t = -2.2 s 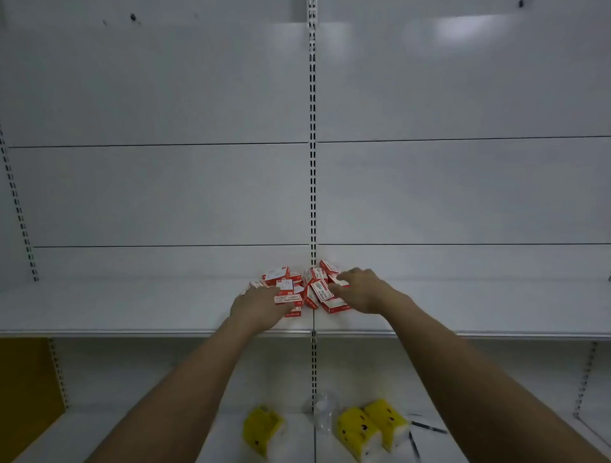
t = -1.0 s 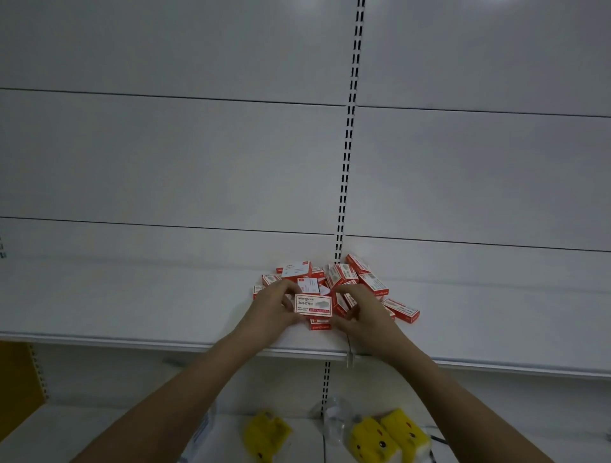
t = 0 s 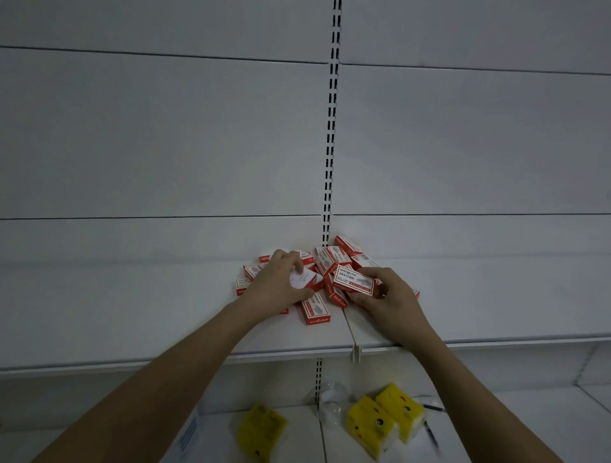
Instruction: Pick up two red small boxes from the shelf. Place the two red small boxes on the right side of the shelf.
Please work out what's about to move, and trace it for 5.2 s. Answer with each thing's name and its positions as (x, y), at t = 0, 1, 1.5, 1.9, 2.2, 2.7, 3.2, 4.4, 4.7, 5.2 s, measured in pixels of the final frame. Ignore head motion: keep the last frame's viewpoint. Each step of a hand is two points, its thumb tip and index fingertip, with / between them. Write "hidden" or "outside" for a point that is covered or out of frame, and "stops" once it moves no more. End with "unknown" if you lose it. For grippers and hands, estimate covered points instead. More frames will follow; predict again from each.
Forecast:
small red staple box with printed label: (354, 281) (453, 273) outside outside outside outside outside outside outside outside
small red box with white top: (305, 279) (375, 272) outside outside outside outside outside outside outside outside
left hand: (316, 289)/(305, 271) (385, 292)/(375, 254) outside outside outside outside outside outside outside outside
right hand: (352, 292)/(358, 268) (450, 289)/(454, 260) outside outside outside outside outside outside outside outside

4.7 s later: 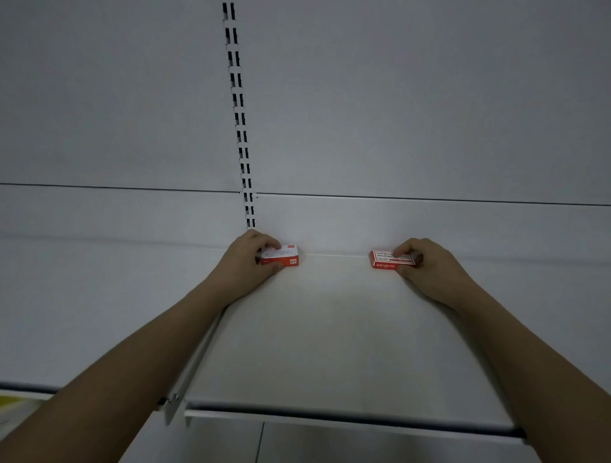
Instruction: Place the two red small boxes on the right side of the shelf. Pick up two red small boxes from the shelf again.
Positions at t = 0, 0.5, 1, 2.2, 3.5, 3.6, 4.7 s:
left hand: (279, 263)/(279, 246) (280, 265)/(273, 243) (151, 298)/(143, 299) outside outside outside outside
right hand: (399, 266)/(395, 256) (399, 258)/(398, 249) (194, 286)/(208, 291) outside outside outside outside

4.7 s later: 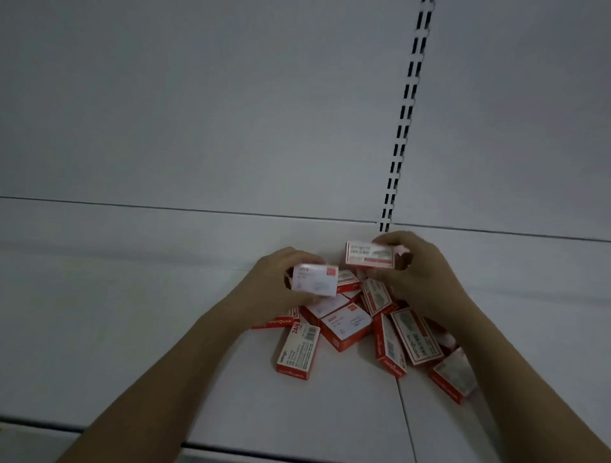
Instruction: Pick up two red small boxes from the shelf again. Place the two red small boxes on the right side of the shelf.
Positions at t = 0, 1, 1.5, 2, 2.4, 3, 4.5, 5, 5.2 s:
small red box with white top: (315, 279) (314, 259) (448, 305) hidden hidden hidden outside outside outside
small red staple box with printed label: (369, 255) (405, 265) outside hidden hidden hidden outside outside outside
left hand: (323, 296)/(324, 259) (324, 274)/(317, 238) (465, 330)/(446, 269) unknown
right hand: (370, 268)/(374, 242) (401, 277)/(405, 247) outside unknown

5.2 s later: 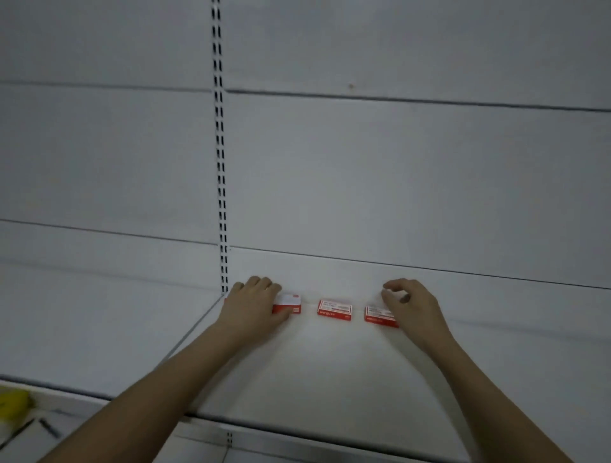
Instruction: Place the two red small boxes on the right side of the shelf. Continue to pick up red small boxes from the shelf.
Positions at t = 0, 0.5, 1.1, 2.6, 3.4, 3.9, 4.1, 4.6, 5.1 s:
left hand: (289, 306)/(278, 287) (34, 339)/(7, 324) outside outside outside outside outside outside outside
right hand: (385, 291)/(382, 288) (100, 321)/(112, 322) outside outside outside outside outside outside outside

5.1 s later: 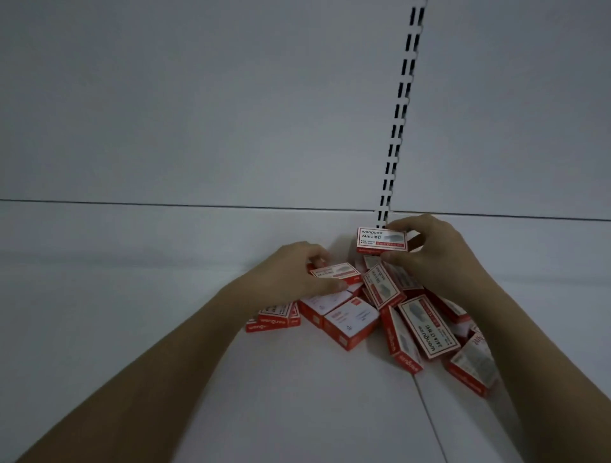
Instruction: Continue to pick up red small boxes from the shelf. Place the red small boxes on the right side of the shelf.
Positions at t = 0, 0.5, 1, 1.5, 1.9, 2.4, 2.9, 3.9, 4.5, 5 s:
small red staple box with printed label: (382, 240) (382, 242) (369, 257) (365, 242) (363, 242) (372, 257) outside hidden outside outside
small red box with white top: (324, 304) (324, 304) (309, 296) (303, 245) (291, 240) (261, 265) (537, 352) hidden outside outside
small red staple box with printed label: (336, 274) (323, 272) stops
left hand: (347, 279)/(337, 256) (329, 278)/(319, 257) (309, 309)/(306, 279) (309, 261)/(311, 221) (293, 253)/(297, 217) (260, 295)/(258, 248) (554, 400)/(524, 320) unknown
right hand: (382, 250)/(385, 225) (383, 252)/(386, 227) (372, 265)/(368, 239) (371, 256)/(367, 226) (368, 258)/(365, 228) (381, 278)/(381, 238) outside unknown

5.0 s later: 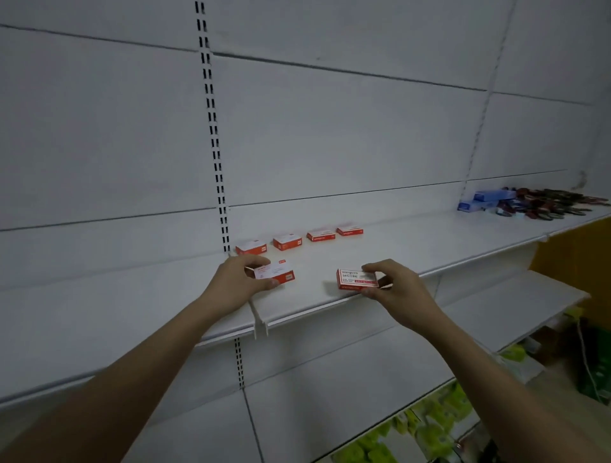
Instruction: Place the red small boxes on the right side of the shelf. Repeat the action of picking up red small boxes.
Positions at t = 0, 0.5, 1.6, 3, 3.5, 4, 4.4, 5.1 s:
small red staple box with printed label: (357, 280) (333, 247) (330, 243) hidden hidden hidden hidden hidden
small red box with white top: (274, 273) (273, 261) (271, 257) hidden hidden hidden hidden hidden
left hand: (278, 282)/(271, 261) (274, 267)/(268, 255) (276, 262)/(267, 253) unknown
right hand: (362, 290)/(362, 267) (336, 253)/(332, 240) (339, 239)/(331, 236) unknown

